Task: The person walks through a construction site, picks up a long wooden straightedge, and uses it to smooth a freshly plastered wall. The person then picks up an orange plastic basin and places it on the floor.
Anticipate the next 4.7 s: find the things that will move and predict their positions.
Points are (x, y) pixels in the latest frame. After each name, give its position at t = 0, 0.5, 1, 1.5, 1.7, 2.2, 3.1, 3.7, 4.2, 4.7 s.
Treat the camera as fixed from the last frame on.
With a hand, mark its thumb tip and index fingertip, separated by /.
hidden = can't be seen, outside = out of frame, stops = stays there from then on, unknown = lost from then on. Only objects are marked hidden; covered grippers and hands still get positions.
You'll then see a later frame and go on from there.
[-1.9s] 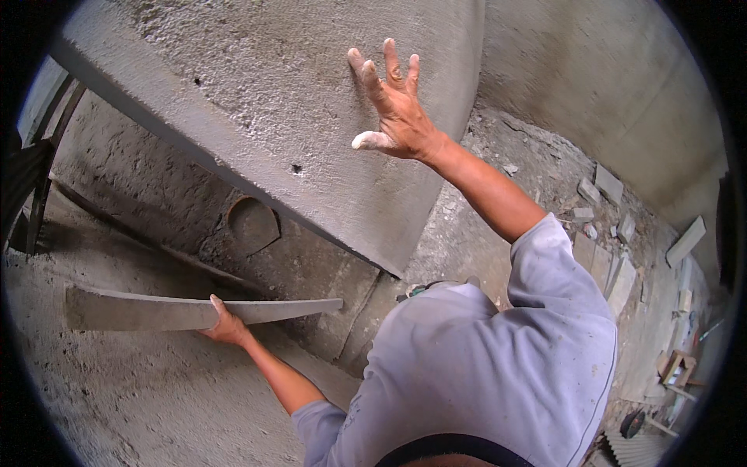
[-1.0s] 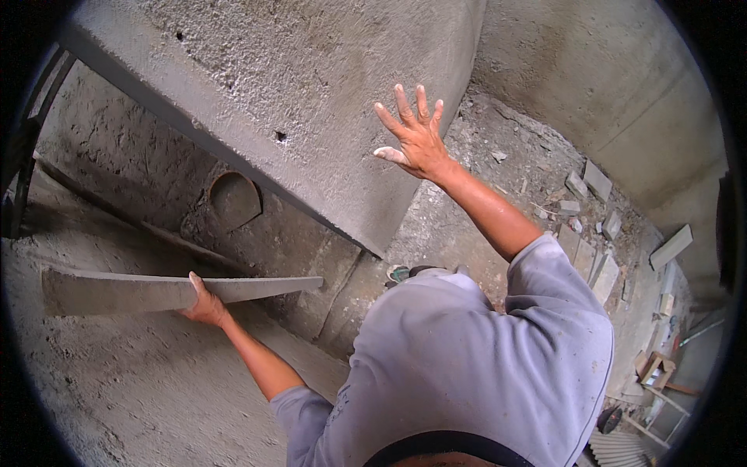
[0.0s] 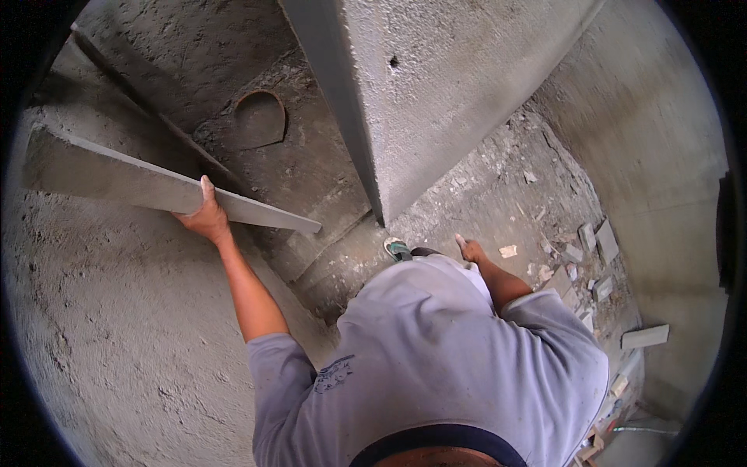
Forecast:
long wooden straightedge: (187, 196) (191, 200) (186, 206) (183, 209) (185, 211) (191, 222) (246, 379) (258, 391) (264, 386) (264, 386)
left hand: (204, 180)/(175, 191) (209, 179)/(175, 192) (209, 186)/(175, 200) (209, 192)/(180, 204) (207, 194)/(179, 207) (205, 204)/(178, 219) (242, 360)/(237, 384) (247, 379)/(255, 404) (222, 300)/(207, 318) (179, 282)/(160, 303)
right hand: (453, 235)/(459, 246) (437, 232)/(444, 240) (437, 231)/(444, 238) (435, 228)/(443, 227) (450, 184)/(464, 172) (441, 102)/(463, 45) (437, 90)/(466, 38) (436, 215)/(444, 216) (326, 228)/(333, 232) (321, 161)/(321, 174)

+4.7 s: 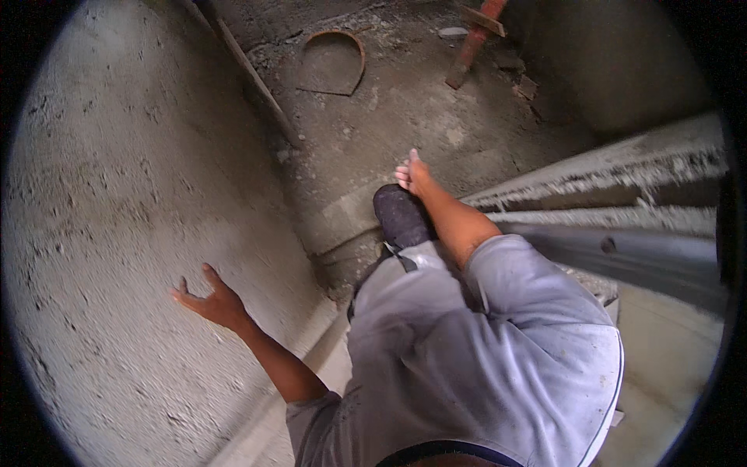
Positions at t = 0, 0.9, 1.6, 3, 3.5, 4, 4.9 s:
orange plastic basin: (330, 63) (330, 63) (333, 65) (411, 115) (392, 126) (383, 178) (402, 231)
left hand: (206, 266)/(174, 285) (155, 113)/(140, 102) (145, 125)/(127, 113) (283, 108)/(266, 95) (516, 239)/(504, 159) (539, 265)/(530, 209) (530, 256)/(514, 213)
right hand: (412, 149)/(402, 161) (378, 84)/(378, 94) (342, 45)/(351, 44) (400, 120)/(410, 118) (395, 145)/(403, 141) (415, 232)/(410, 216) (417, 263)/(419, 251)

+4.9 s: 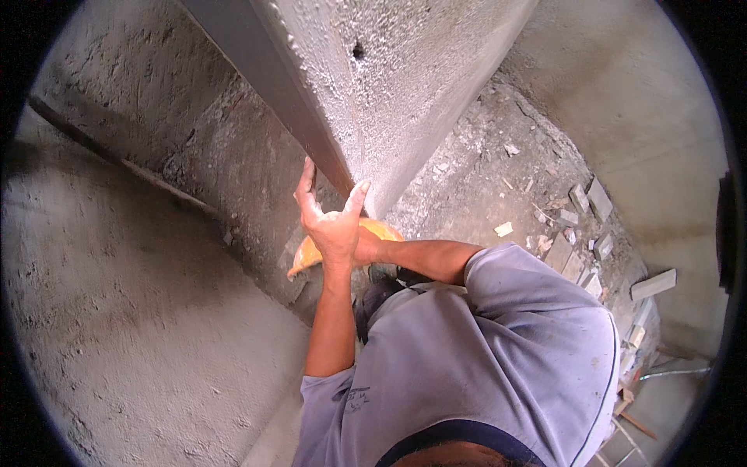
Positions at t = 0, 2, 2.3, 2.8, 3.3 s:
orange plastic basin: (338, 243) (577, 154) (522, 162) stops
left hand: (361, 183)/(316, 162) (258, 195)/(247, 194) (268, 186)/(257, 185) (384, 218)/(385, 224) (490, 216)/(484, 213)
right hand: (342, 258)/(340, 246) (589, 152)/(594, 141) (496, 232)/(504, 220) (520, 273)/(520, 276) (519, 268)/(517, 266)

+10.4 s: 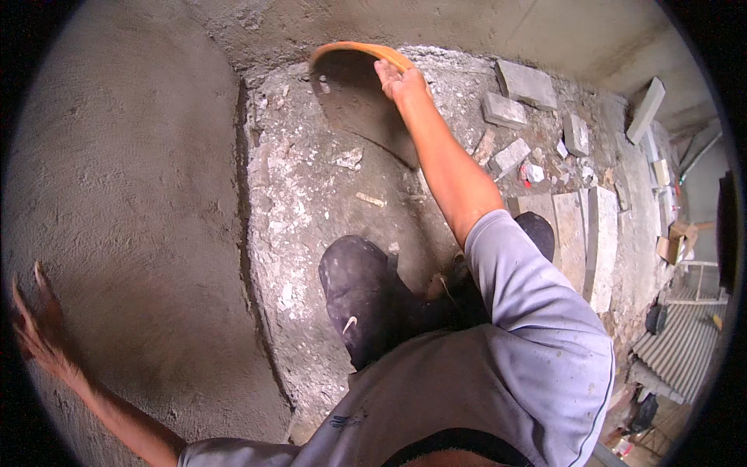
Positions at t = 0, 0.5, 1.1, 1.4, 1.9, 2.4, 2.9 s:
orange plastic basin: (368, 99) (385, 111) (361, 173) (340, 189) (335, 187) (342, 179) (346, 171)
left hand: (34, 306)/(25, 267) (35, 291)/(23, 278) (297, 153)/(298, 156) (284, 188)/(285, 200) (269, 193)/(270, 201) (276, 190)/(275, 198) (282, 185)/(284, 192)
right hand: (414, 65)/(394, 59) (437, 92)/(425, 96) (381, 165)/(382, 176) (511, 159)/(512, 172) (487, 157)/(508, 176) (492, 162)/(512, 173) (507, 160)/(525, 165)

